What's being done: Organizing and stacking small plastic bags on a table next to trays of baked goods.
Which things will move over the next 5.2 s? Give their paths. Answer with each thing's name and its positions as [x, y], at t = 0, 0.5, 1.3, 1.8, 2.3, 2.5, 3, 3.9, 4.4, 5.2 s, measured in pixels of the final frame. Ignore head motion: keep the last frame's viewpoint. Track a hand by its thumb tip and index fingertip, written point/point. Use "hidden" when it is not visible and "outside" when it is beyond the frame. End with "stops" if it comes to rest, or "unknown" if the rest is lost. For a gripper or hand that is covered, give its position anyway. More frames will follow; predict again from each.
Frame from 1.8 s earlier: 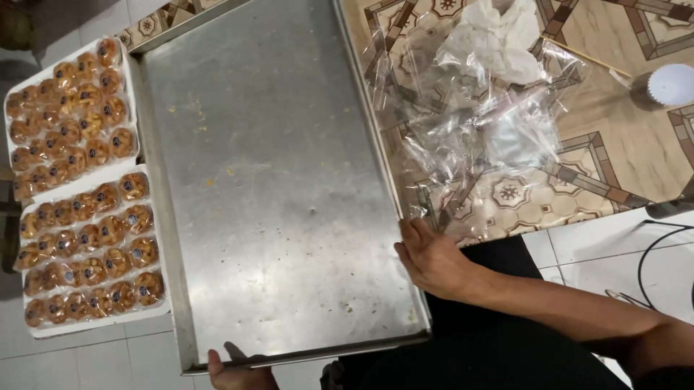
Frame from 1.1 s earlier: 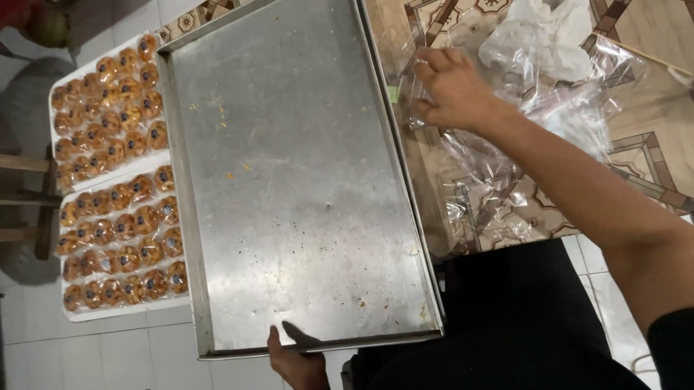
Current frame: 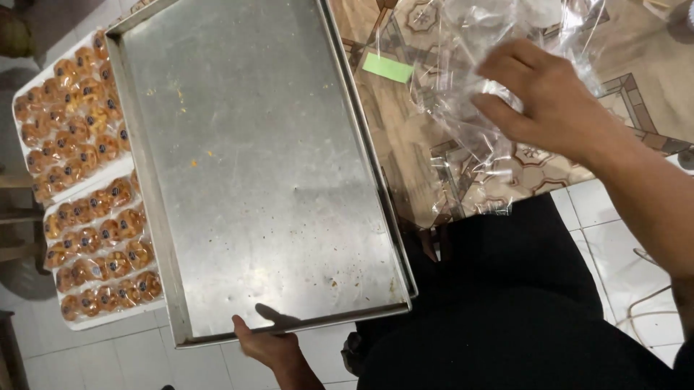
loose stack of clear plastic bags: [473, 184] [471, 186] [421, 218] [396, 227] [390, 230] [383, 225] [364, 221] [444, 217] [410, 216] [406, 205]
small clear plastic bag: hidden hidden hidden [472, 113] [465, 87] [457, 87] [459, 80] [411, 155] [468, 99] [416, 188]
left hand: [236, 318]/[250, 329] [330, 254]/[328, 242] [384, 202]/[419, 187] [359, 213]/[374, 196] [358, 216]/[372, 205] [353, 212]/[361, 203] [337, 205]/[349, 193] [431, 202]/[393, 172] [399, 198]/[393, 181] [353, 200]/[373, 175]
right hand: [476, 98]/[472, 78] [488, 205]/[472, 197] [453, 246]/[434, 237] [486, 140]/[493, 100] [485, 89]/[478, 90] [477, 72]/[476, 73] [484, 73]/[481, 73] [425, 147]/[429, 144] [499, 74]/[507, 73] [430, 182]/[425, 172]

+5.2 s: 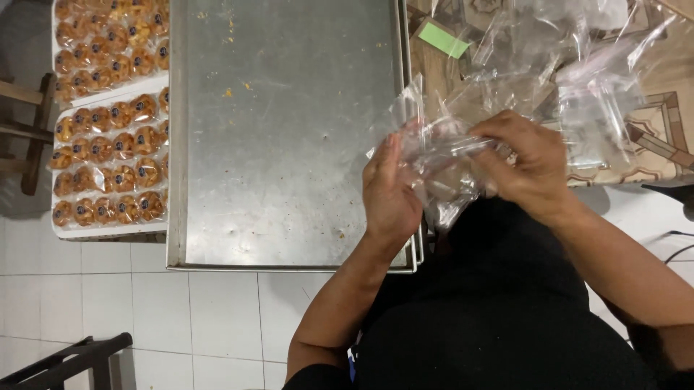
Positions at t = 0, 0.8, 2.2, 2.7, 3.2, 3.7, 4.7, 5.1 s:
loose stack of clear plastic bags: [436, 168] [454, 210] [444, 206] [441, 226] [470, 247] [460, 219] [409, 200] [410, 194]
small clear plastic bag: [455, 146] [470, 139] [478, 122] [486, 140] hidden hidden hidden hidden
left hand: [396, 140]/[418, 123] [435, 177]/[455, 180] [411, 158]/[440, 161] [412, 178]/[433, 171] [485, 208]/[490, 194] [425, 178]/[444, 179] [378, 166]/[397, 180] [384, 162]/[401, 173]
right hand: [467, 147]/[466, 134] [515, 123]/[514, 117] [512, 113]/[508, 112] [527, 132]/[515, 141] [500, 204]/[495, 201] [642, 115]/[640, 123] [460, 191]/[466, 153] [489, 177]/[482, 174]

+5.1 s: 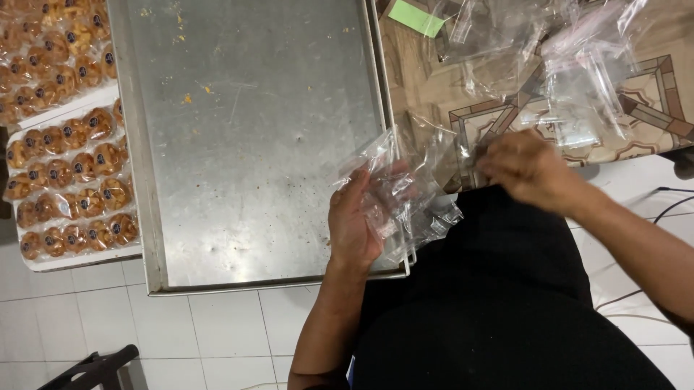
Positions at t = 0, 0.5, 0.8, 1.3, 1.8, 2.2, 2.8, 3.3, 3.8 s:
loose stack of clear plastic bags: [399, 200] [445, 179] [418, 175] [411, 190] [389, 199] [371, 204] [384, 221] [399, 254] [534, 295]
small clear plastic bag: hidden hidden hidden [430, 139] [430, 139] [431, 142] [436, 149] [455, 174] [540, 164]
left hand: [368, 167]/[387, 179] [411, 166]/[424, 173] [378, 170]/[395, 143] [442, 227]/[383, 168] [407, 207]/[398, 187] [356, 202]/[357, 185] [373, 207]/[381, 182] [379, 234]/[409, 190] [509, 287]/[539, 262]
right hand: [482, 168]/[473, 165] [496, 132]/[490, 130] [458, 156]/[458, 148] [422, 184]/[421, 173] [412, 201]/[415, 197] [425, 177]/[424, 166] [465, 123]/[469, 126] [471, 135]/[469, 124] [602, 148]/[611, 138]

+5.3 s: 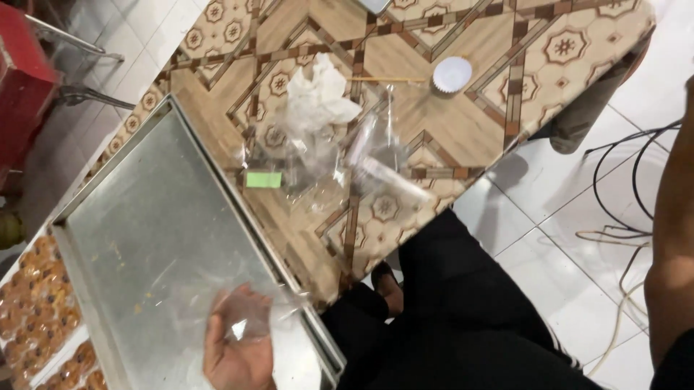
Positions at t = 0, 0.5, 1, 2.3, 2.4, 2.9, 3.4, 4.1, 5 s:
loose stack of clear plastic bags: [244, 309] [212, 301] [235, 281] [276, 301] [287, 306] [224, 388] [293, 345] [302, 337] [318, 324]
small clear plastic bag: hidden hidden hidden [240, 246] [227, 270] [244, 257] [248, 301] hidden hidden
left hand: [214, 319]/[223, 297] [190, 303]/[197, 282] [215, 291]/[221, 268] [265, 302]/[263, 293] [270, 309]/[268, 297] [206, 369]/[210, 354] [271, 347]/[278, 326] [282, 319]/[282, 305] [307, 299]/[318, 294]

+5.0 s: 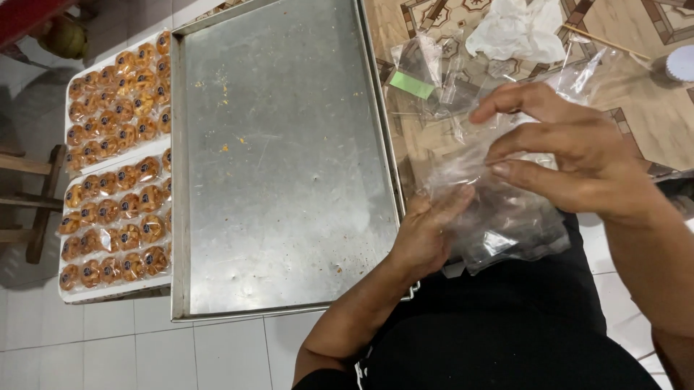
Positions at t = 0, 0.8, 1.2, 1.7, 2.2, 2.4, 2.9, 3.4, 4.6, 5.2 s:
loose stack of clear plastic bags: [493, 211] [478, 247] [459, 218] [443, 225] [445, 225] [446, 225] [466, 204] [473, 192] [468, 190] [438, 205]
small clear plastic bag: [561, 151] [561, 151] [561, 151] [549, 159] [537, 166] [530, 167] [528, 190] hidden hidden hidden
left hand: [470, 192]/[481, 193] [461, 222]/[464, 221] [422, 197]/[431, 174] [420, 206]/[423, 183] [423, 207]/[419, 209] [425, 206]/[417, 207] [454, 197]/[435, 182] [484, 178]/[477, 169] [461, 179]/[453, 175] [444, 199]/[446, 213]
right hand: [503, 174]/[489, 165] [473, 202]/[458, 185] [509, 196]/[490, 181] [529, 155]/[544, 136] [535, 191]/[538, 150] [537, 174]/[538, 151] [540, 159]/[536, 156] [499, 180]/[500, 162] [485, 203]/[492, 187] [442, 218]/[450, 202]

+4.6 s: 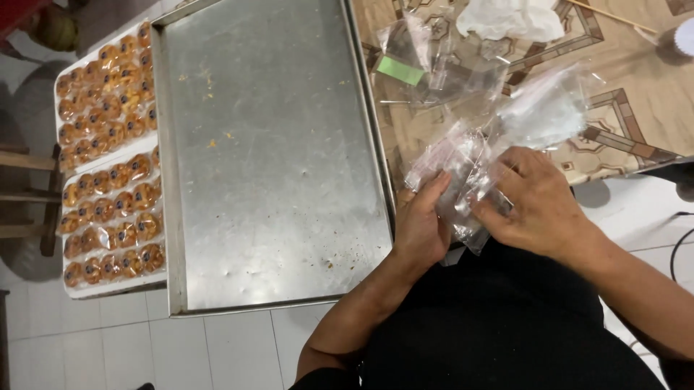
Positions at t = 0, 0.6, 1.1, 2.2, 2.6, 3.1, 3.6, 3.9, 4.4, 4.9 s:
loose stack of clear plastic bags: [458, 184] [424, 203] [380, 221] [421, 241] [421, 243] [424, 239] [446, 246] [446, 242] [436, 231] [448, 257]
left hand: [450, 172]/[443, 168] [431, 195]/[433, 210] [367, 201]/[379, 198] [392, 209]/[389, 225] [401, 206]/[410, 213] [396, 204]/[408, 221] [421, 212]/[411, 216] [426, 204]/[429, 220] [421, 219]/[441, 206] [414, 239]/[416, 241]
right hand: [476, 197]/[483, 180] [427, 217]/[435, 201] [400, 268]/[367, 230] [467, 153]/[442, 153] [440, 248]/[406, 227] [456, 262]/[425, 244] [515, 115]/[506, 109] [465, 255]/[443, 235] [465, 291]/[449, 253] [534, 126]/[522, 91]

